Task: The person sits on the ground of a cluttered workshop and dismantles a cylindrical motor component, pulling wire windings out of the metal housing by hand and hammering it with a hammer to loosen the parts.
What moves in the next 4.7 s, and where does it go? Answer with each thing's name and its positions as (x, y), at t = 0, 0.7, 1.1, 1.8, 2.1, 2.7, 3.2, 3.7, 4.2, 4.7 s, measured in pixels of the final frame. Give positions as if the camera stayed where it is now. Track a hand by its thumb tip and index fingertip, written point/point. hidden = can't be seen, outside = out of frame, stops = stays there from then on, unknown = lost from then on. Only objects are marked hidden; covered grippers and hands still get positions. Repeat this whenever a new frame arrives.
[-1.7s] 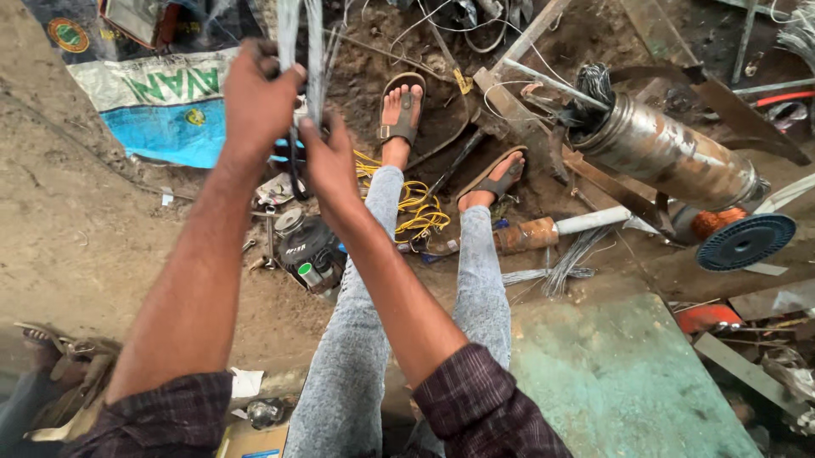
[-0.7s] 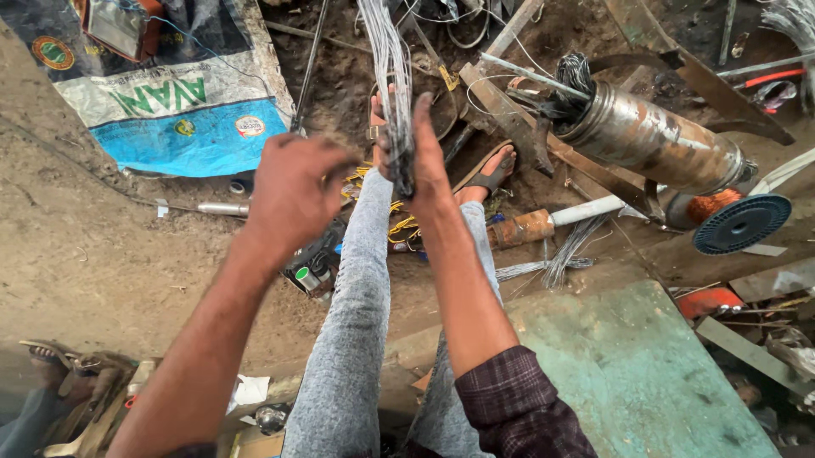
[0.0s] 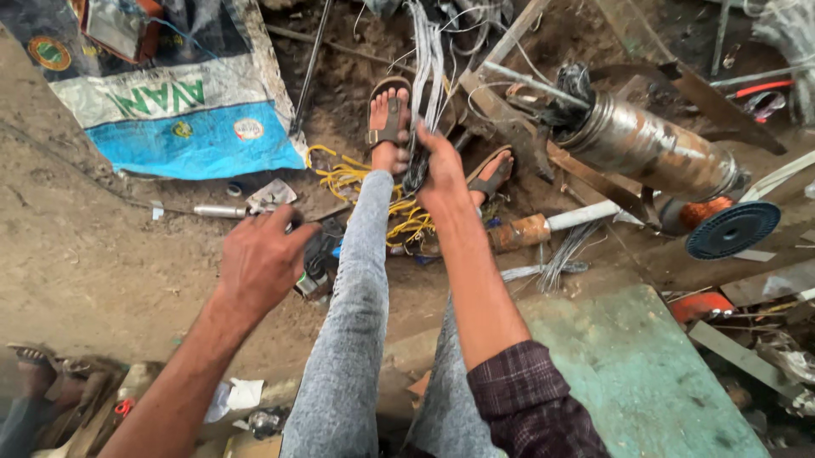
bundle of grey wire windings: (428, 79) (366, 88) (365, 93) (334, 89) (318, 72) (301, 80) (303, 80) (633, 77) (752, 80) hidden
left hand: (296, 244)/(313, 227) (346, 190)/(348, 195) (276, 164)/(288, 166) (371, 115)/(362, 105) (325, 80)/(343, 99) (295, 82)/(315, 110) (319, 107)/(326, 132) (532, 111)/(519, 81) (609, 114)/(574, 63) (612, 120)/(576, 68)
right hand: (422, 124)/(409, 122) (390, 153)/(374, 157) (389, 174)/(371, 160) (338, 240)/(375, 196) (345, 222)/(372, 189) (346, 217)/(359, 202) (374, 225)/(381, 230) (585, 205)/(558, 222) outside/(785, 44) (731, 20)/(714, 19)

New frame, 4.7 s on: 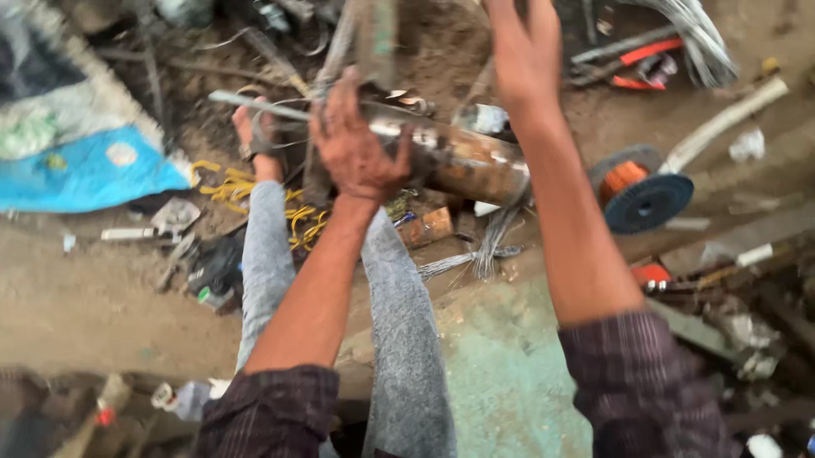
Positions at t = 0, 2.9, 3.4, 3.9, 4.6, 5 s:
rusty cylindrical motor housing: (452, 160) (452, 160) (452, 160) (452, 160) (452, 160) (405, 128)
left hand: (411, 124)/(348, 77) (324, 103)/(275, 87) (333, 99)/(285, 94) (330, 97)/(273, 86) (304, 100)/(269, 88) (302, 101)/(264, 90)

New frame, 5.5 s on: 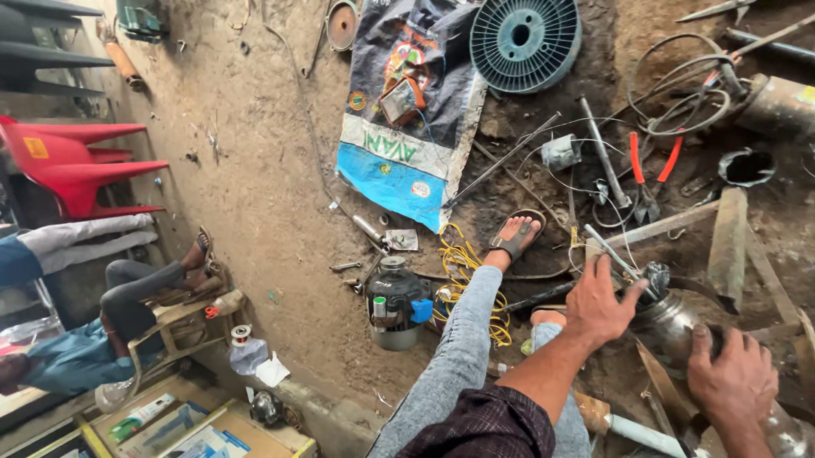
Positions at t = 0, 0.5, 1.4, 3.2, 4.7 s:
left hand: (644, 285)/(603, 253) (650, 287)/(607, 256) (652, 288)/(609, 257) (623, 270)/(591, 246) (624, 268)/(591, 248)

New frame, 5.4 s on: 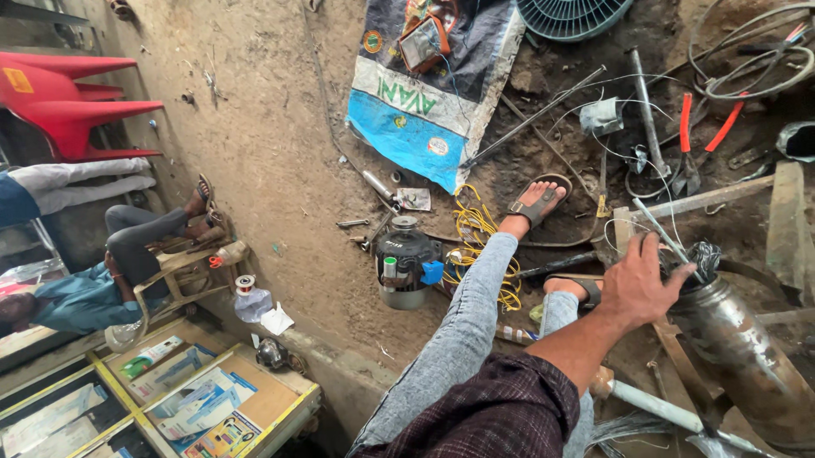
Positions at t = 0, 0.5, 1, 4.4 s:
thin steel rod: (666, 238) (666, 238) (666, 238) (580, 199)
left hand: (700, 263)/(656, 230) (690, 269)/(651, 234) (689, 272)/(657, 241) (706, 254)/(672, 242)

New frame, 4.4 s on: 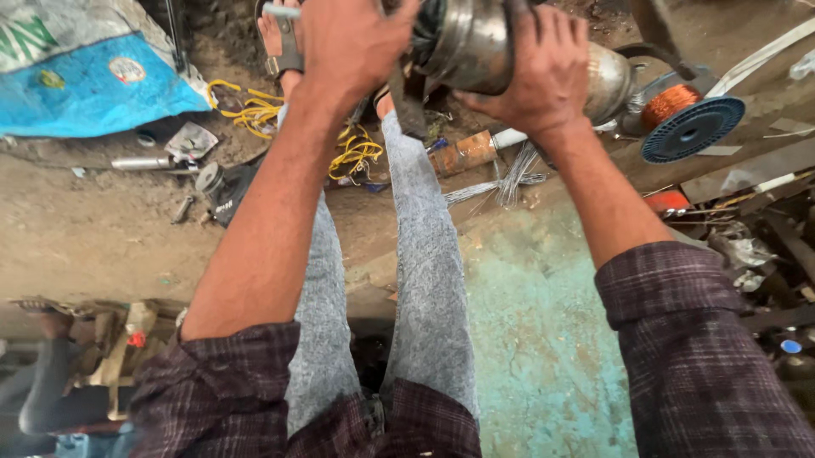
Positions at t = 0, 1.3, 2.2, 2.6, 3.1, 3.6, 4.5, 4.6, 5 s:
rusty cylindrical motor housing: (522, 57) (519, 62) (526, 52) (525, 57) (528, 58) (526, 58) (513, 43) (514, 44) (506, 57)
thin steel rod: (290, 11) (310, 65) (298, 52) (290, 44) (292, 44) (294, 44) outside outside outside
left hand: outside/(386, 3) (391, 15)/(382, 19) (385, 45)/(398, 24) (396, 64)/(401, 28) (416, 16)/outside (396, 33)/(403, 13) outside/(415, 5) outside (405, 18)/outside
right hand: (468, 92)/(521, 0) (487, 95)/(522, 14) (478, 98)/outside (474, 95)/(521, 2) (476, 98)/(522, 5) (472, 97)/outside (502, 97)/outside (494, 89)/outside (464, 87)/(516, 5)

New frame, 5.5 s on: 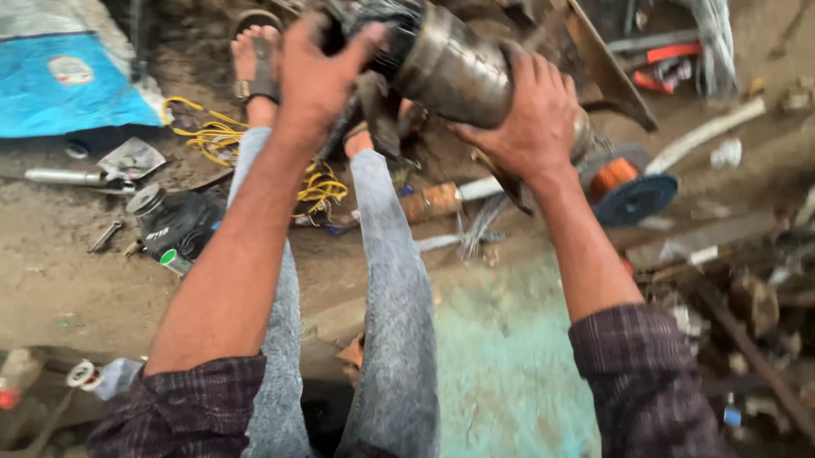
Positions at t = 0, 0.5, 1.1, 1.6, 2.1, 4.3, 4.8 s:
rusty cylindrical motor housing: (484, 87) (488, 91) (491, 93) (498, 91) (495, 92) (512, 106) (548, 125)
thin steel rod: outside outside (336, 20) (276, 11) hidden hidden hidden
left hand: (376, 35)/(359, 28) (364, 28)/(348, 40) outside/(334, 12) outside outside outside (280, 37)/(262, 34)
right hand: (457, 128)/(506, 47) (450, 131)/(507, 47) (461, 130)/(517, 60) (466, 131)/(517, 48) (465, 135)/(514, 50) (494, 151)/(539, 74) (512, 176)/(570, 101)

